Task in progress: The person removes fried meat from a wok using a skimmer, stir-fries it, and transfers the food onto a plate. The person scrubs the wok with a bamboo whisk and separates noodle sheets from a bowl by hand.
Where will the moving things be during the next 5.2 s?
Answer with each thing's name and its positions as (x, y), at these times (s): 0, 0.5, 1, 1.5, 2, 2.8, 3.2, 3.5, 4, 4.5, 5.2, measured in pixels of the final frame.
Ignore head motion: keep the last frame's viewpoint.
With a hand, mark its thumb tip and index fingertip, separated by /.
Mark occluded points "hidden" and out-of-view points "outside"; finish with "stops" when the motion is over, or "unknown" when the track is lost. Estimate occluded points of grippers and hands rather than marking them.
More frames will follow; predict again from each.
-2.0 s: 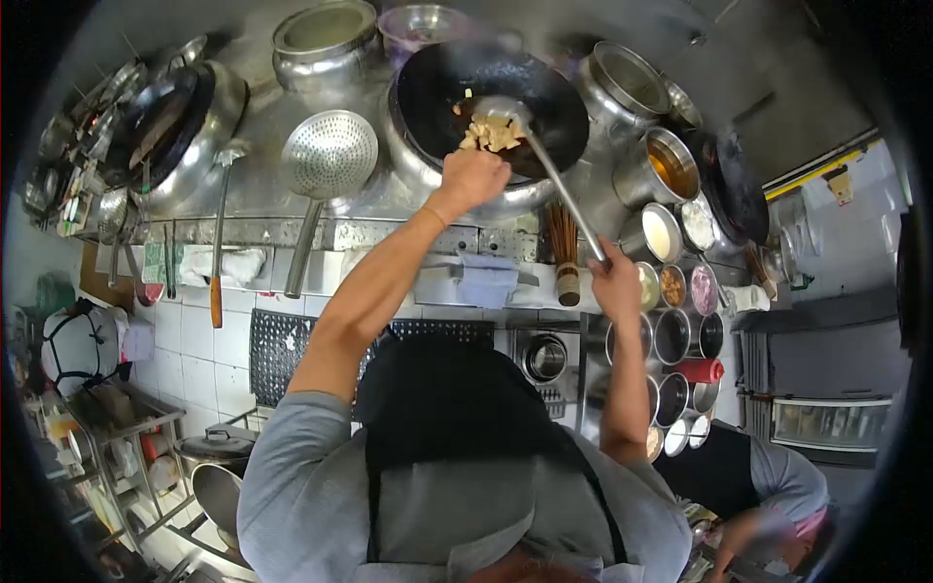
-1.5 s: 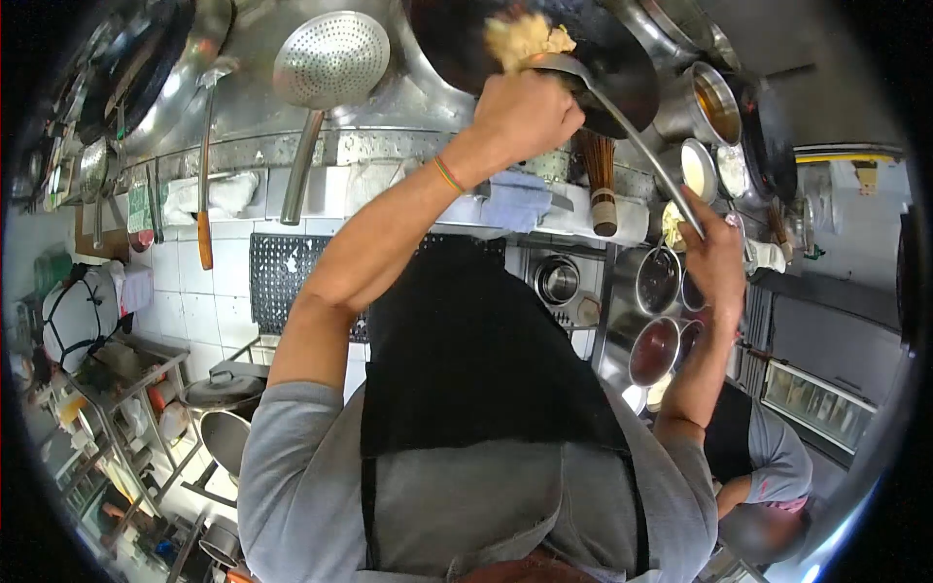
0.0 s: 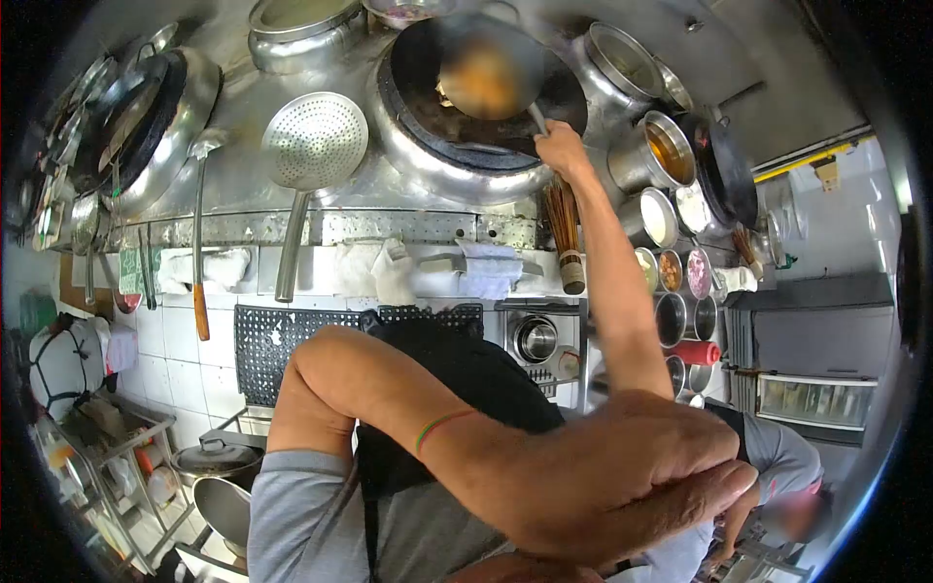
black wok: (488, 85) (485, 91) (491, 104) (485, 101) (487, 107) (490, 88) (489, 104) (489, 101) (485, 105) (487, 112) (490, 85)
long metal ladle with dark wooden handle: (538, 120) (578, 193) (593, 178) (592, 194) (593, 159) (696, 185) (633, 170) (606, 198) (599, 197) (579, 158) (547, 141)
fried meat pieces: (484, 80) (466, 100) (468, 112) (474, 107) (504, 47) (484, 89) (486, 109) (472, 110) (478, 95) (494, 43) (472, 86)
white cloth: (391, 271) hidden hidden hidden hidden hidden hidden hidden hidden hidden (345, 254)
left hand: (737, 494)/(684, 491) (516, 137)/(502, 139) (538, 143)/(520, 150) (530, 157)/(513, 164) (508, 199)/(493, 208) (514, 145)/(499, 154) (528, 163)/(511, 172) (542, 154)/(523, 159) (514, 170)/(500, 181) (493, 210)/(477, 224) (417, 278)/(383, 251)
right hand: (543, 138)/(545, 127) (620, 246)/(620, 221) (612, 204)/(608, 179) (636, 251)/(636, 221) (612, 195)/(616, 168) (695, 225)/(700, 214) (651, 219)/(655, 193) (635, 232)/(630, 201) (636, 249)/(635, 220) (597, 203)/(603, 177) (528, 153)/(539, 155)

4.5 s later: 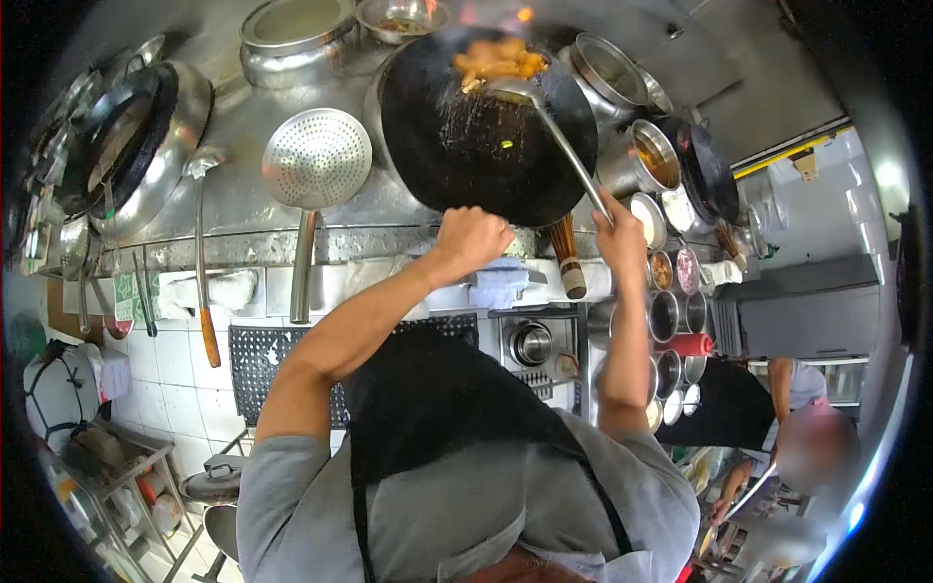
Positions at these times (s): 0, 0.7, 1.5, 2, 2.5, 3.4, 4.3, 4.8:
black wok: (488, 128) (488, 102) (488, 102) (488, 102) (487, 100) (486, 112) (488, 114) (493, 105)
long metal ladle with dark wooden handle: (580, 172) (548, 156) (542, 159) (556, 183) (555, 209) (589, 196) (551, 166) (566, 193)
fried meat pieces: (499, 63) (476, 104) (474, 116) (488, 114) (482, 113) (490, 96) (494, 81) (487, 101)
white cloth: hidden (384, 281) (415, 275) (434, 199) (462, 164) (460, 182) (474, 200) (481, 170)
left hand: (506, 225)/(489, 238) (430, 292)/(394, 268) (412, 271)/(437, 257) (416, 164)/(442, 173) (474, 146)/(472, 150) (465, 165)/(471, 174) (476, 180)/(484, 187) (487, 151)/(493, 155)
right hand: (598, 214)/(602, 189) (532, 169)/(541, 169) (561, 198)/(561, 169) (559, 223)/(562, 212) (574, 246)/(574, 217) (607, 234)/(605, 203) (556, 185)/(557, 162) (576, 220)/(577, 195)

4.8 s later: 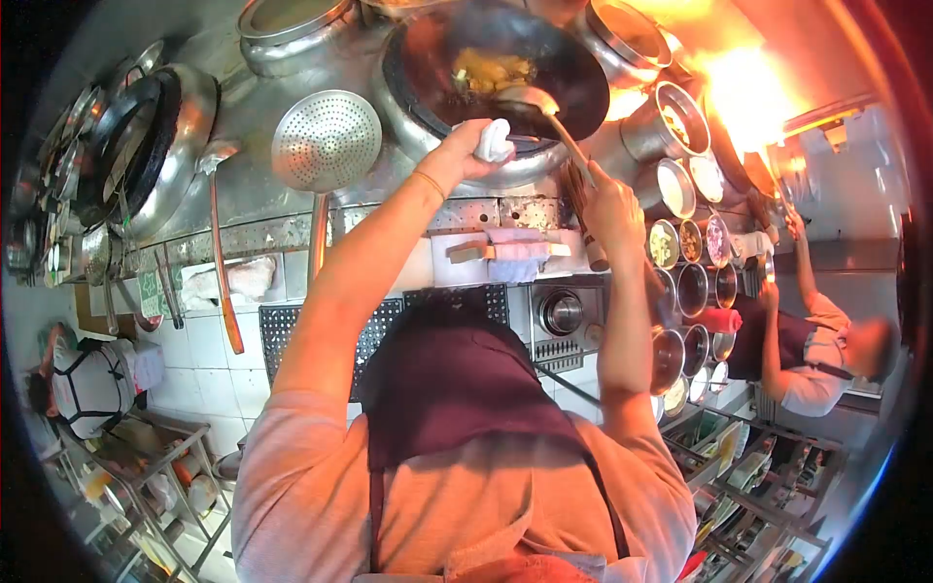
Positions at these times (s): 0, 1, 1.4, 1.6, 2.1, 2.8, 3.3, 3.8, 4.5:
black wok: (503, 73) (503, 89) (527, 113) (533, 129) (594, 206) (589, 509) (560, 536) (566, 522) (566, 516)
long metal ladle with dark wooden handle: (582, 163) (599, 134) (591, 170) (576, 194) (621, 314) outside outside outside outside
fried meat pieces: (493, 70) (496, 79) (521, 76) (520, 108) (603, 196) (633, 557) outside outside outside
white cloth: (493, 141) (477, 152) (483, 197) (471, 221) (472, 287) (514, 492) (505, 509) (503, 507) (500, 492)
left hand: (498, 121)/(503, 125) (486, 132)/(491, 142) (493, 183)/(493, 186) (480, 207)/(482, 218) (471, 311)/(483, 299) (518, 498)/(516, 493) (507, 514)/(504, 513) (506, 510)/(502, 509) (504, 497)/(502, 496)
right hand: (594, 192)/(594, 165) (585, 110)/(586, 122) (568, 132)/(565, 132) (573, 168)/(557, 170) (620, 332)/(611, 324) outside outside outside outside

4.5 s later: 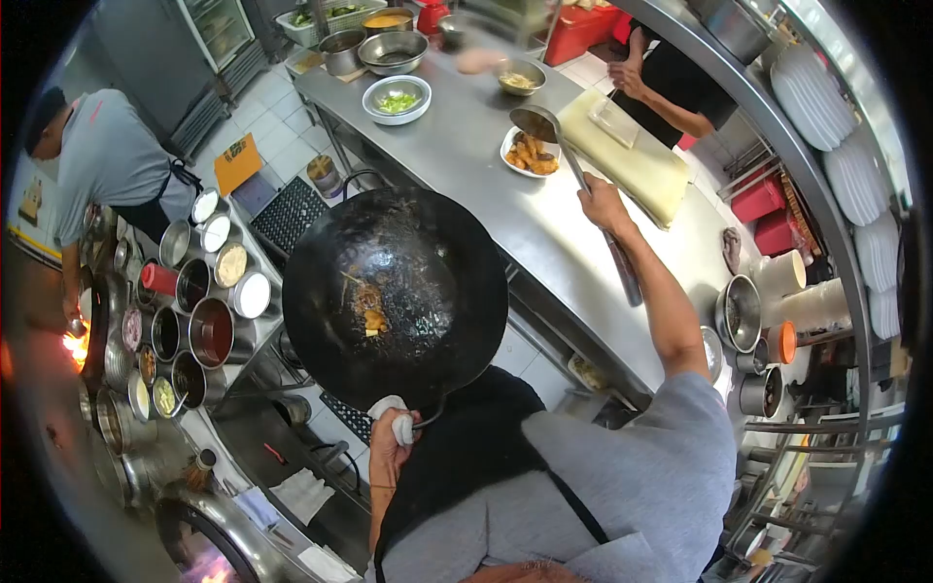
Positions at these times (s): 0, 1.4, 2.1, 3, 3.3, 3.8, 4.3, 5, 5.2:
black wok: (395, 299) (396, 354) (408, 364) (390, 338) (379, 336) (243, 445) (203, 555) (210, 566) (210, 566)
long metal ladle with dark wooden handle: (586, 189) (453, 368) (429, 402) (581, 197) (580, 195) (343, 350) (227, 493) (188, 523) (190, 548)
white cloth: (397, 421) (380, 443) (391, 440) (392, 434) (388, 452) (327, 541) (249, 568) (301, 582) (319, 565)
left hand: (402, 410)/(403, 412) (380, 432)/(385, 435) (390, 429)/(396, 432) (391, 420)/(395, 422) (390, 440)/(393, 442) (316, 540)/(320, 531) (239, 572)/(239, 566) (283, 574)/(294, 578) (309, 559)/(324, 575)
right hand: (581, 191)/(584, 183) (449, 374)/(450, 377) (442, 408)/(430, 409) (582, 211)/(587, 193) (579, 217)/(588, 201) (390, 382)/(373, 359) (246, 502)/(240, 489) (192, 508)/(200, 512) (196, 534)/(199, 536)

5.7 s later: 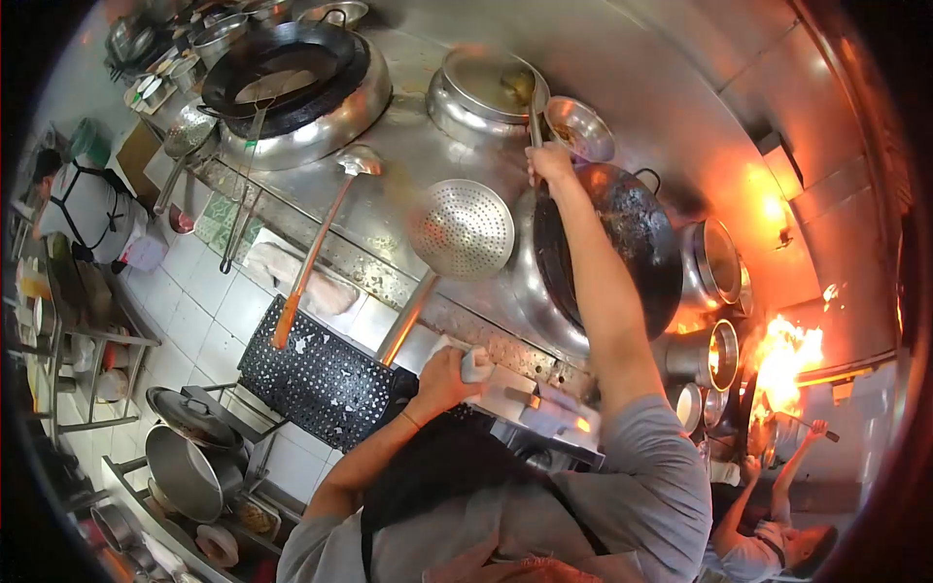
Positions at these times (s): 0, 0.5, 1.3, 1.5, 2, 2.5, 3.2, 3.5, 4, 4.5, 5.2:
long metal ladle with dark wooden handle: (536, 143) (658, 194) (659, 214) (584, 154) (616, 146) (664, 332) (606, 328) (583, 338) (582, 319) stops
bamboo whisk: (618, 402) (618, 402) (618, 402) (618, 402) (618, 402) (618, 402) (678, 353) (701, 330) (633, 275) (644, 278) (638, 260)
left hand: (484, 386)/(462, 356) (519, 370)/(519, 355) (598, 365)/(608, 349) (529, 377)/(537, 362) (440, 351)/(446, 342) (675, 360)/(675, 380) (604, 316)/(608, 332) (580, 341)/(591, 346) (570, 330)/(581, 342) (574, 341)/(578, 351) (561, 329)/(577, 331)
right hand: (529, 148)/(526, 155) (688, 207)/(662, 205) (657, 255)/(655, 232) (577, 161)/(576, 164) (654, 154)/(648, 149) (686, 337)/(669, 331) (631, 380)/(622, 369) (692, 364)/(686, 353) (647, 309)/(652, 293) (663, 310)/(669, 291) (645, 300)/(652, 280)

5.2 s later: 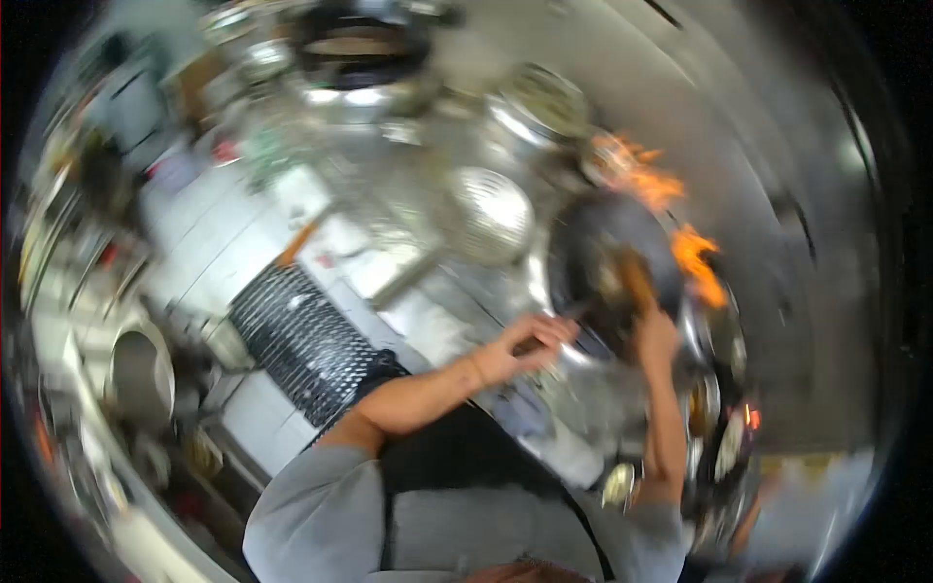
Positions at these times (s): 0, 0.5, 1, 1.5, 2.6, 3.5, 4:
long metal ladle with dark wooden handle: (571, 312) (575, 323) (573, 327) (563, 296) (566, 300) (612, 433) (642, 391)
bamboo whisk: (639, 289) (639, 283) (633, 297) (624, 286) (660, 355) (668, 438) (612, 302)
left hand: (553, 315)/(568, 319) (570, 316)/(582, 325) (567, 321)/(560, 328) (528, 328)/(524, 317) (521, 309)/(515, 319) (593, 462)/(589, 458) (618, 409)/(618, 406)
right hand: (638, 319)/(648, 302) (640, 315)/(652, 316) (624, 329)/(636, 318) (632, 341)/(650, 310) (655, 384)/(678, 372) (661, 453)/(654, 447) (636, 339)/(639, 315)

